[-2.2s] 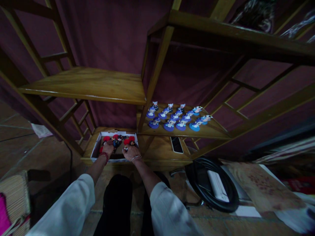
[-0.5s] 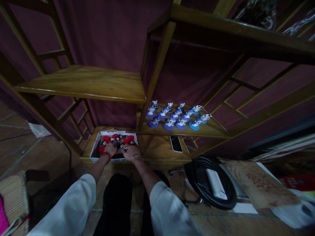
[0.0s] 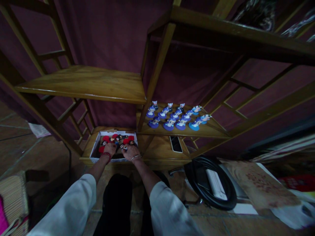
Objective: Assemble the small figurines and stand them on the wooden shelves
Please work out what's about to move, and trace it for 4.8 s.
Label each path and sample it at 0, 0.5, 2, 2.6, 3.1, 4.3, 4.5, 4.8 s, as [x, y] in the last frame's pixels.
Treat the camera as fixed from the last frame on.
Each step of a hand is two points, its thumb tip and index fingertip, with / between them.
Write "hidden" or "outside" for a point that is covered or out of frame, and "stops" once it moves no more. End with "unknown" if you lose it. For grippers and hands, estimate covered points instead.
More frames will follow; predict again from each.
small black and white figurine: [125, 148] [124, 148] [124, 148] [125, 149] [125, 147] [136, 168] [139, 171] [142, 177]
round blue figurine base: [117, 146] [117, 146] [117, 146] [116, 146] [117, 146] [127, 178] [129, 185] [132, 197]
left hand: [116, 146]/[116, 148] [115, 147]/[116, 147] [115, 147]/[119, 144] [117, 147]/[117, 144] [119, 148]/[119, 143] [128, 179]/[129, 161] [130, 184]/[130, 164] [134, 194]/[132, 171]
right hand: [124, 150]/[125, 149] [124, 149]/[125, 149] [124, 150]/[125, 148] [124, 150]/[125, 148] [124, 148]/[124, 146] [135, 168]/[133, 164] [138, 172]/[136, 166] [141, 178]/[140, 171]

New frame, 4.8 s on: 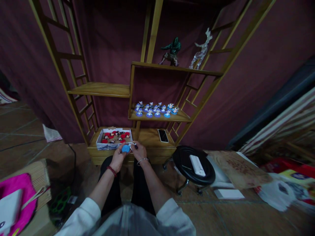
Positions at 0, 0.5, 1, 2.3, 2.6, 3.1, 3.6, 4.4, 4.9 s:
small black and white figurine: [133, 145] [135, 146] [136, 146] [137, 142] [138, 140] [139, 140] [137, 139] stops
round blue figurine base: [126, 149] [127, 151] [129, 153] [132, 148] [133, 145] [134, 145] [132, 143] [127, 145] [129, 147]
left hand: [128, 152]/[126, 141] [130, 155]/[127, 146] [133, 157]/[128, 151] [136, 151]/[134, 147] [137, 148]/[136, 144] [138, 149]/[136, 146] [135, 143]/[133, 145] [131, 143]/[129, 145] [128, 142]/[128, 144]
right hand: [132, 144]/[132, 142] [134, 146]/[133, 143] [135, 146]/[134, 144] [136, 142]/[136, 141] [138, 139]/[137, 138] [138, 140]/[137, 138] [135, 139]/[135, 138] [134, 140]/[133, 139] [133, 141]/[133, 140]

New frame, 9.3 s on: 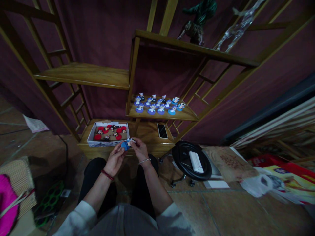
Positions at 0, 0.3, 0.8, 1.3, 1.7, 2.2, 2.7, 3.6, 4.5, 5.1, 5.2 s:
round blue figurine base: [125, 146] [125, 146] [126, 147] [125, 148] [125, 149] [128, 152] [128, 151] [127, 148] stops
left hand: [125, 149]/[123, 142] [124, 149]/[123, 142] [124, 149]/[123, 143] [122, 148]/[123, 147] [122, 148]/[124, 147] [125, 151]/[128, 149] [125, 151]/[126, 149] [125, 148]/[125, 146] stops

